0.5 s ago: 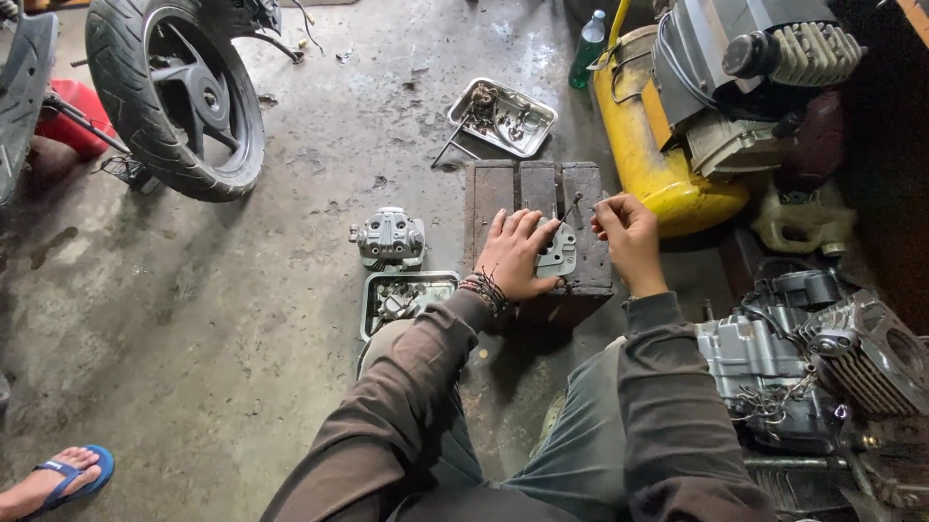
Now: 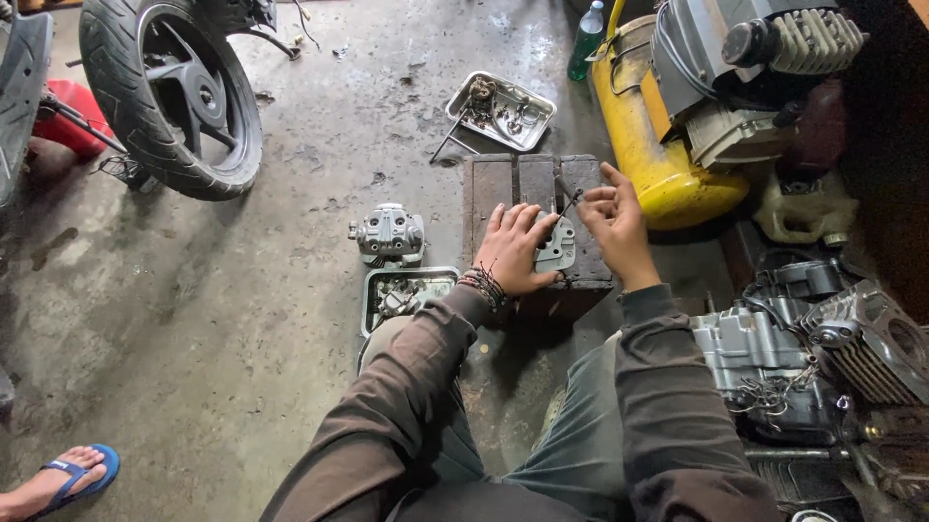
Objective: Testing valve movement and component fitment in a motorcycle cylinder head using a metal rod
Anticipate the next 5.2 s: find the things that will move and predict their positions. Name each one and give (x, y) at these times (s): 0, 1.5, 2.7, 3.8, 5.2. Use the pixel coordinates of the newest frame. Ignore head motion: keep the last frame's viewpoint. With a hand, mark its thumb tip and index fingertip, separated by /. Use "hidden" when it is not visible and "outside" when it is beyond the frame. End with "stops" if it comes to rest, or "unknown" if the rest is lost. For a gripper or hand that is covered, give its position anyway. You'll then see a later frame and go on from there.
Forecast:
right hand: (582, 206)/(603, 169) (601, 197)/(607, 174) (617, 186)/(608, 207) (614, 189)/(605, 195) (614, 217)/(607, 244)

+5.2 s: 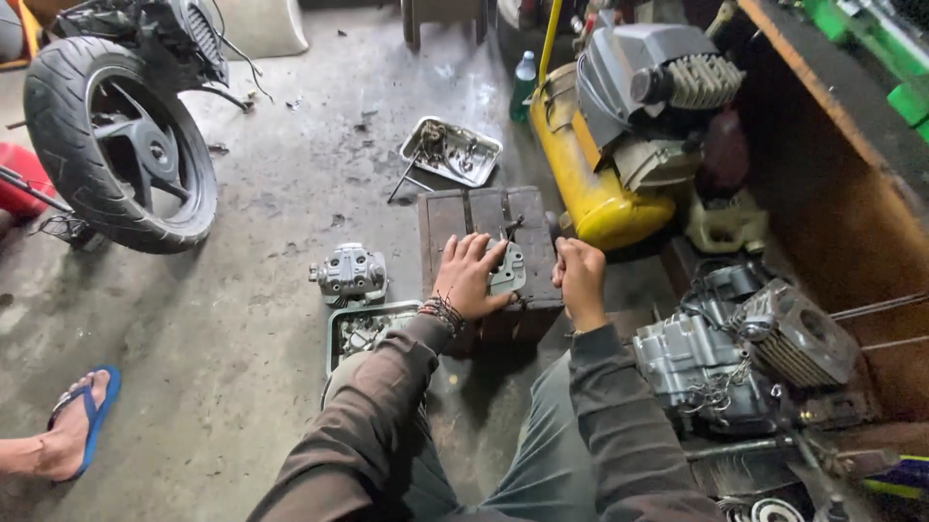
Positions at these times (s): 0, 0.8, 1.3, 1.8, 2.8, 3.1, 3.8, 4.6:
right hand: (556, 239)/(553, 264) (549, 211)/(541, 204) (565, 204)/(559, 207) (588, 198)/(574, 210) (546, 204)/(537, 201) (537, 209)/(531, 217) (529, 225)/(531, 204) (544, 217)/(541, 209)

